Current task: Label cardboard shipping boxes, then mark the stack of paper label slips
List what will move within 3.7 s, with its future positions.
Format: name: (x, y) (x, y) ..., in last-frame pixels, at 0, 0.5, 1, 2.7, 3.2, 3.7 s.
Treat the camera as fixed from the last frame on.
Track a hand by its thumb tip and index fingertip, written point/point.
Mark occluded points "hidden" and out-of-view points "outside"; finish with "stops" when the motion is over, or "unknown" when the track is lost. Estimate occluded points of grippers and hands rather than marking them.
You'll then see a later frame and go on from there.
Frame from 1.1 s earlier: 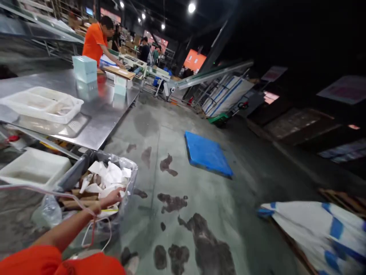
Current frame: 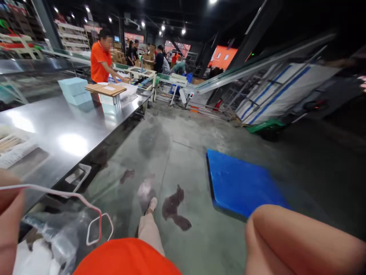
small brown cardboard box: hidden hidden (149, 69) (137, 79) stops

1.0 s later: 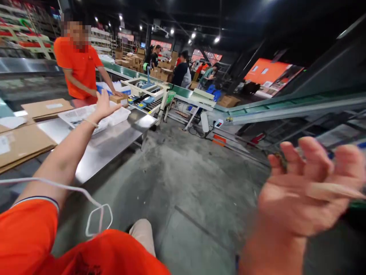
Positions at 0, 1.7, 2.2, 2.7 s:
small brown cardboard box: (119, 99) (131, 98) stops
left hand: (119, 104)/(103, 89) (133, 97)/(122, 97) (130, 96)/(124, 96) (131, 96)/(125, 95)
right hand: (317, 169)/(313, 144) (165, 82)/(166, 84) (168, 83)/(170, 85) (167, 84)/(168, 86)

